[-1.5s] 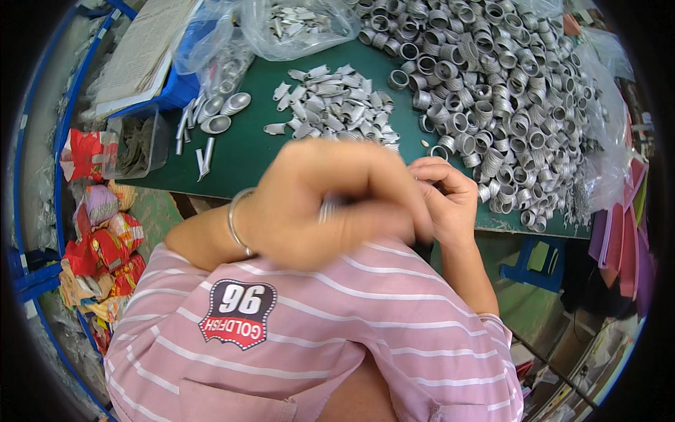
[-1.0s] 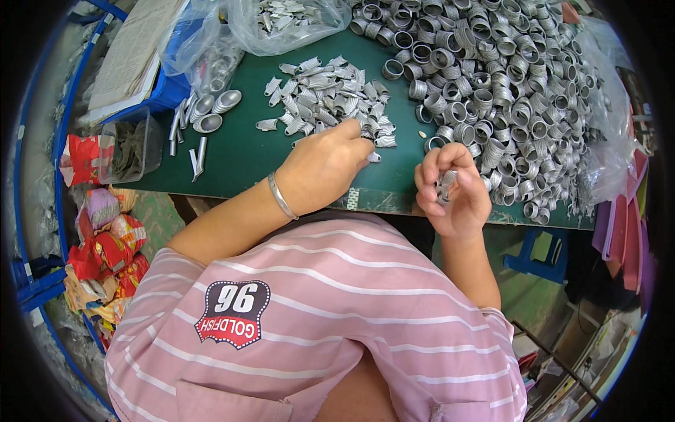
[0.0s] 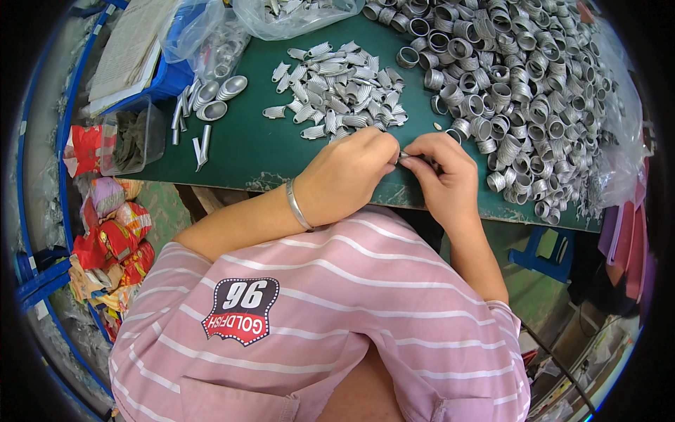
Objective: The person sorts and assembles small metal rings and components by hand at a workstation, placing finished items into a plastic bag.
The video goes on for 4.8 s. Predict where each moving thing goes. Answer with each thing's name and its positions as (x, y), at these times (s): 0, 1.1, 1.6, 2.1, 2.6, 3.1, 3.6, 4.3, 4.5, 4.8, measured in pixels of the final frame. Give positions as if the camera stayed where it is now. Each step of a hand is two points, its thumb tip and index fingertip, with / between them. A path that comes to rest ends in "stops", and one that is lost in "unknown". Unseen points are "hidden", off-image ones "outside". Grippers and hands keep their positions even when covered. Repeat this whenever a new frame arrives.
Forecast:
handful of flat grey metal tabs: (403, 156) (369, 167) (310, 7) outside stops
bunch of threaded metal rings: (407, 57) (407, 57) (407, 57) (407, 57) (407, 57) (406, 55) (425, 45) (399, 68) stops
left hand: (388, 170)/(390, 153) (380, 121)/(400, 145) outside (327, 83)/(304, 43) (352, 134)/(348, 94) (349, 119)/(340, 88) (347, 104)/(345, 84) (385, 54)/(406, 56) (385, 54)/(406, 55) (382, 47)/(408, 50)
right hand: (408, 160)/(411, 151) (458, 103)/(444, 114) (409, 120)/(404, 110) (400, 128)/(405, 94) (376, 138)/(371, 106) (421, 70)/(420, 67) (429, 68)/(432, 59) outside outside (455, 13)/(444, 7)

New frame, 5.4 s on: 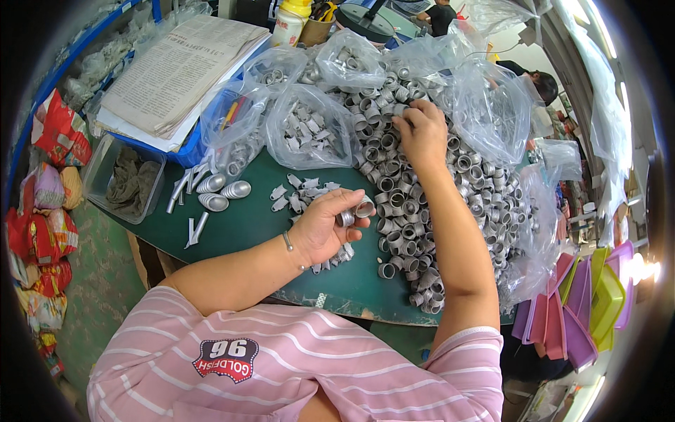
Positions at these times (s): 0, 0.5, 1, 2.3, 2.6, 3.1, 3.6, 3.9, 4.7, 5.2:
bunch of threaded metal rings: (353, 214) (350, 222) (348, 231) (352, 247) (355, 250) (354, 249) (341, 246) (341, 266) (359, 281) (363, 282)
left hand: (354, 189)/(361, 204) (350, 200)/(361, 204) (349, 203)/(360, 211) (356, 220)/(375, 227) (359, 223)/(376, 231) (355, 222)/(373, 229) (345, 205)/(369, 221) (356, 239)/(370, 233) (360, 254)/(377, 255) (363, 244)/(383, 260)
right hand: (400, 118)/(405, 115) (413, 169)/(443, 144) (497, 192)/(499, 186) (439, 235)/(444, 230) (473, 223)/(480, 220) (483, 198)/(487, 192) (360, 248)/(371, 225) (335, 273)/(371, 236) (441, 226)/(449, 226) (405, 251)/(418, 238)

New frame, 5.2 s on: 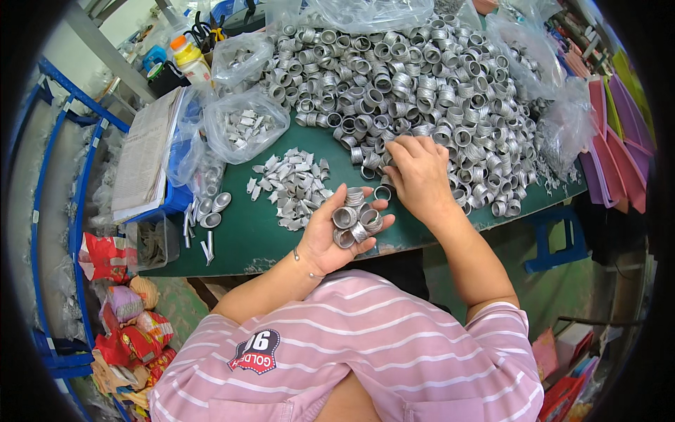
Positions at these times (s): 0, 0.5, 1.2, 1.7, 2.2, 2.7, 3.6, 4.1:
bunch of threaded metal rings: (355, 219) (305, 221) (216, 328) (222, 320) hidden hidden hidden hidden
left hand: (337, 184)/(368, 188) (272, 200)/(300, 188) (195, 320)/(204, 311) (209, 308)/(214, 307) (229, 308)/(226, 305) (343, 77)/(333, 77) (235, 330)/(235, 332) (252, 304)/(253, 302)
right hand: (388, 167)/(387, 147) (327, 239)/(322, 190) (336, 210)/(331, 182) (337, 215)/(331, 190) (324, 228)/(319, 207) (330, 222)/(328, 211) (326, 230)/(321, 222) (329, 225)/(324, 216)

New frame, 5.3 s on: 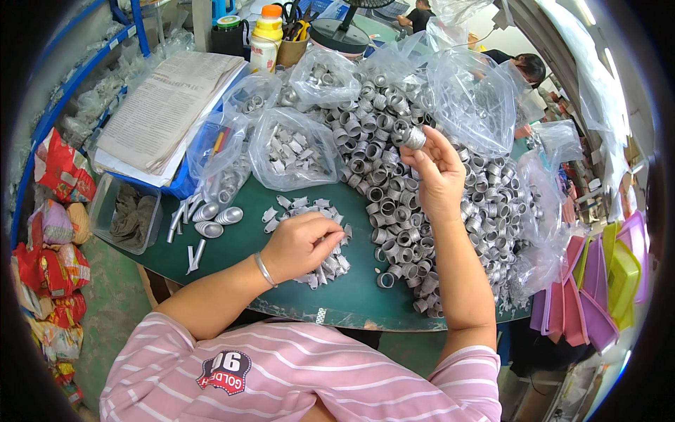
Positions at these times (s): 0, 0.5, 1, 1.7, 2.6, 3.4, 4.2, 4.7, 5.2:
threaded metal ring: (415, 138) (326, 220) (323, 199) (308, 207) (304, 202) hidden hidden (300, 206) (309, 202)
shiny oval metal piece: (402, 135) (342, 222) (366, 195) (427, 110) hidden hidden hidden hidden hidden
small shiny metal fitting: hidden hidden hidden hidden hidden hidden (410, 160) (425, 161) (338, 143)
left hand: (337, 236)/(337, 232) (329, 224)/(330, 199) (328, 210)/(325, 187) (326, 209)/(327, 196) (318, 200)/(321, 190) (308, 185)/(308, 170) (314, 198)/(314, 184) (318, 203)/(320, 191) (323, 202)/(324, 191)
right hand: (413, 153)/(424, 125) (333, 232)/(331, 205) (362, 209)/(371, 182) (427, 112)/(426, 100) (405, 54)/(414, 52) (365, 218)/(365, 213) (413, 156)/(412, 154) (424, 157)/(423, 149) (335, 138)/(335, 135)

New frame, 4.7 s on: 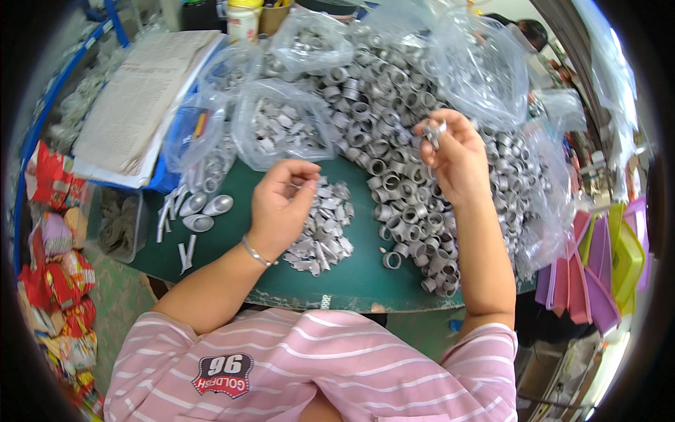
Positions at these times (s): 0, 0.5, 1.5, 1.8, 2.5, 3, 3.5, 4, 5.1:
small shiny metal fitting: (433, 132) (332, 115) hidden hidden hidden hidden hidden hidden hidden
left hand: (314, 183)/(316, 169) (319, 181)/(320, 169) (297, 159)/(298, 142) (307, 168)/(307, 154) (316, 177)/(316, 165) (313, 175)/(314, 160) (316, 180)/(317, 164) stops
right hand: (432, 127)/(430, 118) (329, 109)/(328, 106) (365, 183)/(362, 174) (351, 198)/(354, 191) (504, 78)/(513, 65) (380, 161)/(387, 154) (380, 155)/(379, 147) (404, 145)/(401, 130) (407, 83)/(407, 68)

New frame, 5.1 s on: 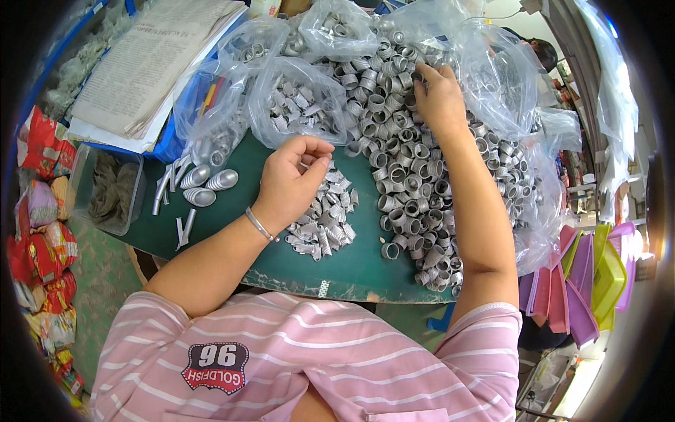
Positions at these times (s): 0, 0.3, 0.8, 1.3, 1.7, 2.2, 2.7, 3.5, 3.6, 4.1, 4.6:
threaded metal ring: (305, 164) hidden hidden hidden hidden hidden hidden (179, 206) (120, 251) hidden hidden
small grey metal piece: hidden hidden (313, 150) (335, 146) hidden hidden hidden hidden hidden hidden hidden
left hand: (325, 161)/(327, 151) (314, 149)/(316, 137) (291, 126)/(290, 112) (298, 129)/(298, 120) (303, 134)/(303, 123) (305, 138)/(305, 130) (306, 140)/(307, 130) (178, 203)/(184, 196) (116, 249)/(122, 240) (158, 291)/(155, 281) (250, 278)/(248, 271)
right hand: (421, 80)/(422, 66) (450, 78)/(450, 66) (387, 121)/(384, 111) (339, 149)/(350, 132) (494, 80)/(499, 64) (365, 116)/(365, 110) (403, 93)/(404, 71) (355, 197)/(353, 184) (363, 199)/(359, 188) (370, 191)/(368, 183) (338, 236)/(343, 230)

